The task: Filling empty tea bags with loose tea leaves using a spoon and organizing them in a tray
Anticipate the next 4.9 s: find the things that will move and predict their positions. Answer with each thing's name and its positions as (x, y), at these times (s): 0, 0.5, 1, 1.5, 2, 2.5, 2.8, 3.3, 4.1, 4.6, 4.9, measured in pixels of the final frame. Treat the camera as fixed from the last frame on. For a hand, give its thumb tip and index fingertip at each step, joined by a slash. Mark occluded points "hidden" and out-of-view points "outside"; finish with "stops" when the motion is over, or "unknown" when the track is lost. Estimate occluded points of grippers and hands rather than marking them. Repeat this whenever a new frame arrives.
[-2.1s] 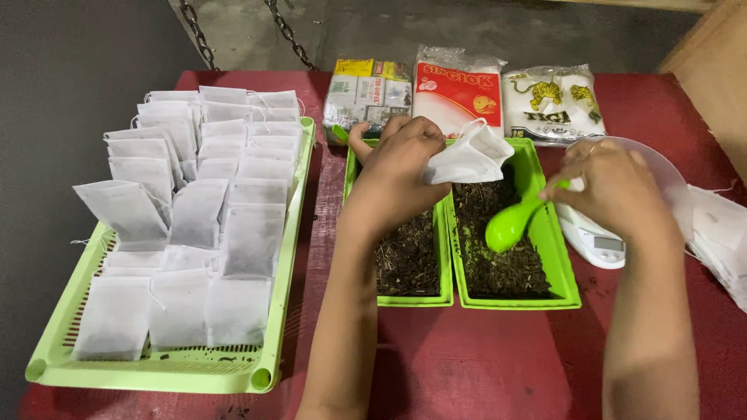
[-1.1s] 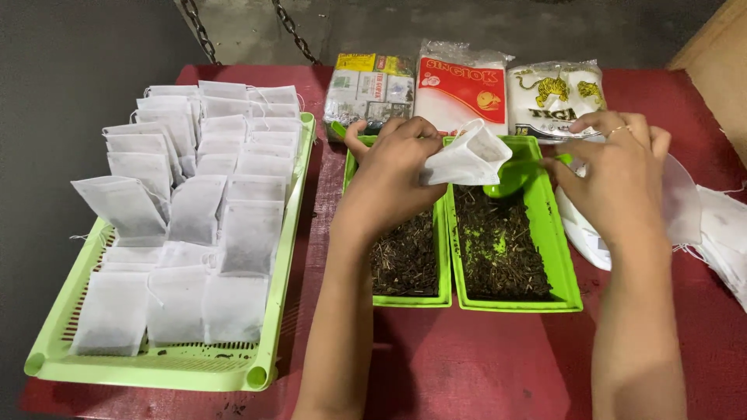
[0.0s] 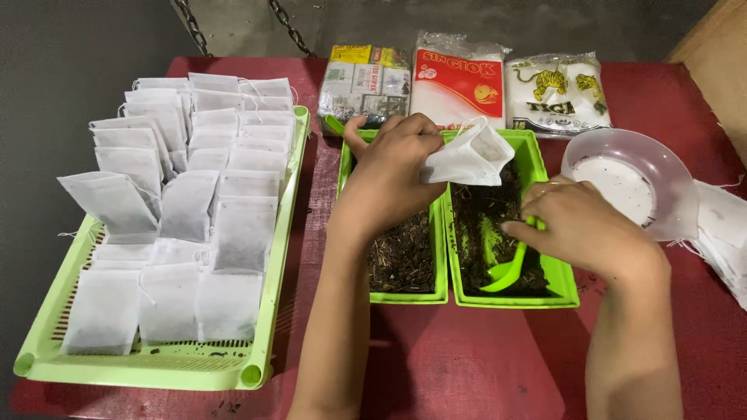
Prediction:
green plastic spoon: (515, 264) (505, 197) (490, 232) (502, 257) (504, 245) (532, 227) (552, 192) (564, 176) (569, 134) (523, 223) (510, 253)
white drawstring tea bag: (469, 157) (470, 159) (469, 158) (471, 158) (462, 181) (451, 187) (453, 189) (469, 201) (487, 171) (469, 131) (472, 132)
left hand: (439, 184)/(435, 173) (443, 184)/(439, 172) (439, 183)/(435, 176) (443, 185)/(441, 173) (424, 197)/(424, 199) (407, 206)/(414, 207) (405, 201)/(413, 207) (420, 214)/(428, 221) (475, 203)/(465, 188) (460, 168)/(458, 135) (453, 166)/(456, 133)
right hand: (504, 230)/(526, 235) (512, 185)/(548, 192) (506, 250)/(499, 234) (509, 233)/(510, 230) (515, 205)/(529, 217) (583, 180)/(573, 188) (631, 148)/(618, 165) (653, 137)/(632, 142) (690, 172)/(671, 151) (569, 187)/(561, 197) (555, 233)/(556, 239)

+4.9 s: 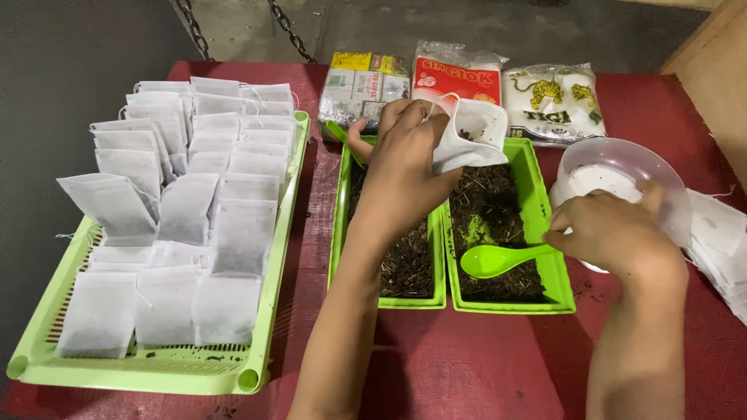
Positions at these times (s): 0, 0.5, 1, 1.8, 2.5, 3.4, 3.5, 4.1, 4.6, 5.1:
white drawstring tea bag: (472, 138) (483, 138) (498, 139) (490, 126) (513, 132) (498, 149) (503, 146) (509, 157) (500, 140) (510, 132)
left hand: (453, 171)/(456, 139) (457, 171)/(460, 136) (489, 192)/(464, 152) (476, 172)/(453, 171) (470, 179)/(459, 160) (473, 147)/(481, 151) (473, 147)/(473, 162) (490, 205)/(482, 140) (485, 152)/(486, 144) (484, 155)/(484, 147)
right hand: (552, 238)/(552, 244) (470, 167)/(494, 142) (529, 133)/(533, 120) (479, 182)/(490, 150) (487, 177)/(489, 153) (513, 142)/(519, 102) (520, 142)/(512, 127) (525, 151)/(529, 143) (507, 166)/(510, 139) (504, 147)/(511, 121)

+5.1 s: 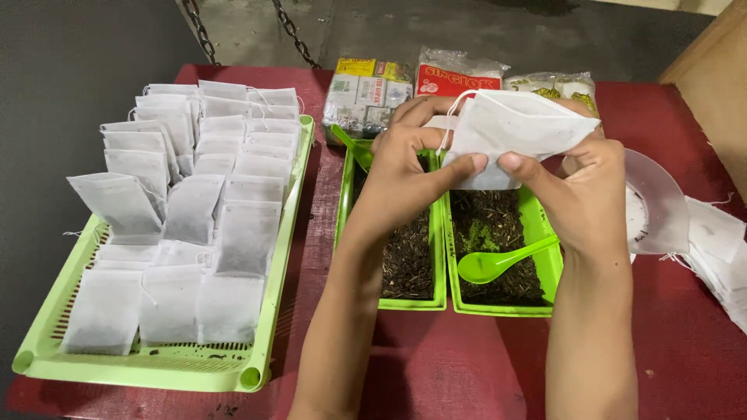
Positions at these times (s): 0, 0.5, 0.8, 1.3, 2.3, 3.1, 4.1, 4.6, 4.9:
white drawstring tea bag: (510, 138) (475, 147) (467, 148) (464, 151) (640, 186) (633, 178) (625, 178) (632, 184) (640, 189)
left hand: (484, 159)/(484, 152) (454, 157)/(436, 168) (442, 159)/(421, 171) (435, 159)/(421, 164) (600, 180)/(596, 176) (590, 157)/(591, 162) (615, 156)/(601, 149) (625, 164)/(620, 159) (618, 177)/(613, 176)
right hand: (504, 152)/(511, 127) (486, 157)/(495, 153) (482, 157)/(493, 150) (486, 167)/(495, 168) (672, 195)/(678, 192) (705, 209)/(704, 196) (663, 173)/(668, 158) (671, 184)/(677, 174) (682, 202)/(688, 194)

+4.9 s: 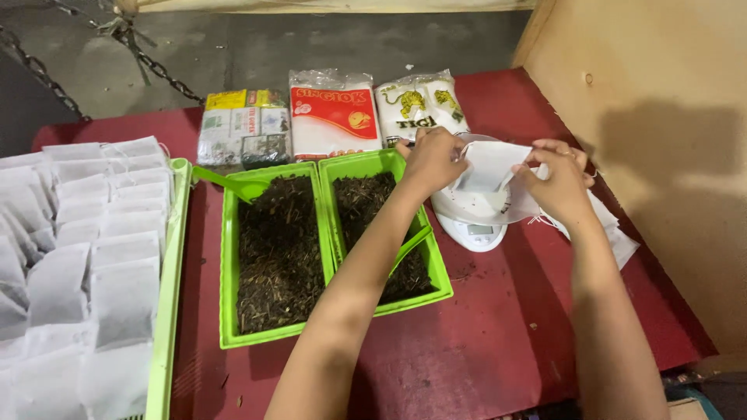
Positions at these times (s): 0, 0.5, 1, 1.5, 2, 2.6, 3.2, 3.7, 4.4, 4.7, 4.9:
white drawstring tea bag: (490, 167) (415, 141) (168, 200) outside outside outside outside stops
left hand: (464, 162)/(462, 161) (385, 147)/(375, 149) (146, 202)/(140, 209) outside outside outside (307, 174)/(302, 172) (493, 172)/(489, 169) (555, 200)/(549, 194) (551, 200)/(551, 194) (548, 188)/(550, 178)
right hand: (518, 173)/(522, 165) (448, 144)/(452, 139) (219, 189)/(223, 181) (39, 281)/(45, 278) outside (29, 278)/(30, 277) (330, 173)/(319, 172) (537, 165)/(533, 160) (575, 196)/(583, 199) (579, 195)/(584, 192) (587, 174)/(592, 173)

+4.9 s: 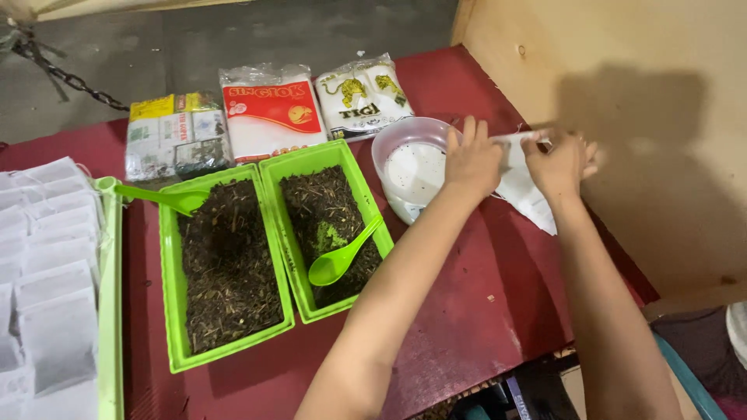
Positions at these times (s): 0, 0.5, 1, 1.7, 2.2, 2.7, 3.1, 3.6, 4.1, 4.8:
white drawstring tea bag: (515, 152) (380, 129) (227, 169) (252, 199) (247, 205) (241, 199) (238, 189) (236, 169) (246, 188) (239, 184)
left hand: (493, 161)/(495, 151) (352, 121)/(354, 136) (199, 157)/(208, 152) (227, 202)/(233, 187) (205, 212)/(213, 207) (213, 206)/(206, 197) (222, 202)/(206, 213) (242, 204)/(231, 199) (236, 208)/(221, 192) (204, 194)/(198, 192)
right hand: (529, 143)/(533, 142) (391, 119)/(398, 113) (250, 176)/(252, 172) (253, 197)/(243, 163) (265, 193)/(269, 192) (244, 190)/(243, 191) (236, 180)/(249, 160) (240, 181)/(253, 183) (248, 180)/(261, 183) (247, 176)/(256, 174)

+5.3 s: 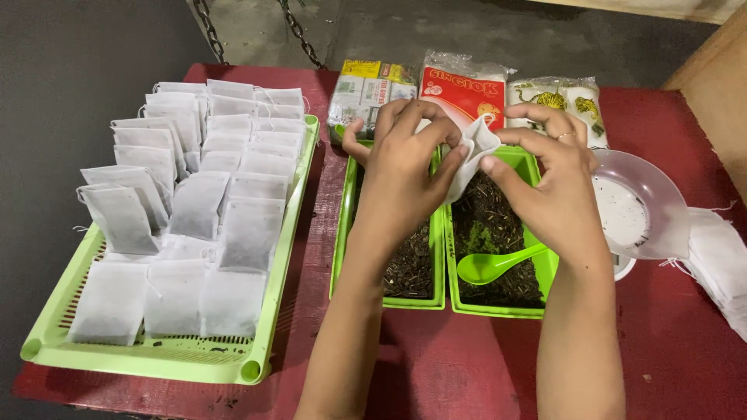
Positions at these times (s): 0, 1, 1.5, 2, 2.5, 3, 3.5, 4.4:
green plastic spoon: (501, 262) (501, 262) (501, 262) (501, 262) (501, 262) (501, 262) (501, 262) (480, 237)
white drawstring tea bag: (469, 156) (470, 168) (470, 172) (479, 141) (485, 156) (479, 159) (459, 181) (456, 185)
left hand: (464, 149)/(454, 146) (460, 156)/(444, 158) (466, 154)/(454, 156) (460, 150)/(452, 151) (484, 180)/(465, 137) (454, 178)/(459, 163) (430, 197)/(425, 195) (424, 202)/(429, 184)
right hand: (485, 160)/(490, 140) (504, 149)/(503, 142) (501, 151)/(502, 144) (488, 164)/(502, 122) (500, 161)/(497, 148) (500, 171)/(491, 147) (519, 247)/(514, 233) (478, 224)/(498, 215)

